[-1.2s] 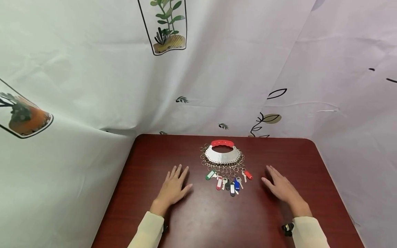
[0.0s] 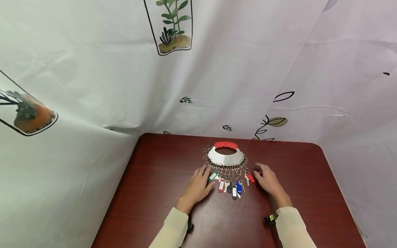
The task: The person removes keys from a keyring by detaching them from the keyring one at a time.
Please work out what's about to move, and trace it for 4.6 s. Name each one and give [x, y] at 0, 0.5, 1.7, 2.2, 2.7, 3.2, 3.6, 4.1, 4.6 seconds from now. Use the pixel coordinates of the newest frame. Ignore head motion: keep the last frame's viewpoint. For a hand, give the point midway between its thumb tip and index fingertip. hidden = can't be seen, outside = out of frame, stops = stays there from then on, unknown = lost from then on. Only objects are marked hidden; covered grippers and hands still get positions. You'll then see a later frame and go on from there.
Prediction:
left hand: [210, 176] [218, 175] [238, 174] [243, 171] [243, 172] [243, 171] stops
right hand: [254, 169] [249, 169] [248, 172] [247, 171] [247, 171] [246, 169] stops

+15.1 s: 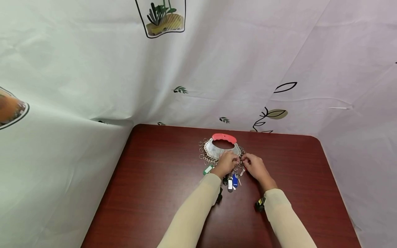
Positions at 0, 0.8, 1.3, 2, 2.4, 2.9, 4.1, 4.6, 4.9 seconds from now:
key with red tag: [244, 170] [244, 169] [244, 170] [245, 170] [244, 170] [244, 169] [245, 167] [259, 160] [271, 151]
right hand: [242, 162] [243, 162] [243, 164] [244, 164] [242, 164] [245, 162] [245, 159] [261, 152] [273, 145]

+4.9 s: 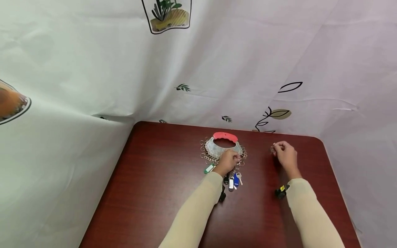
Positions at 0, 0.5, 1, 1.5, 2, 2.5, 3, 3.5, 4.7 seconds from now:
key with red tag: [274, 152] [271, 147] [269, 146] stops
left hand: [238, 162] [238, 162] [238, 162] [240, 162] [240, 161] [234, 160] [232, 171] [232, 175] [237, 168]
right hand: [275, 145] [274, 142] [262, 145] [269, 140] [270, 150] [256, 162] [242, 170] [239, 173] [240, 168]

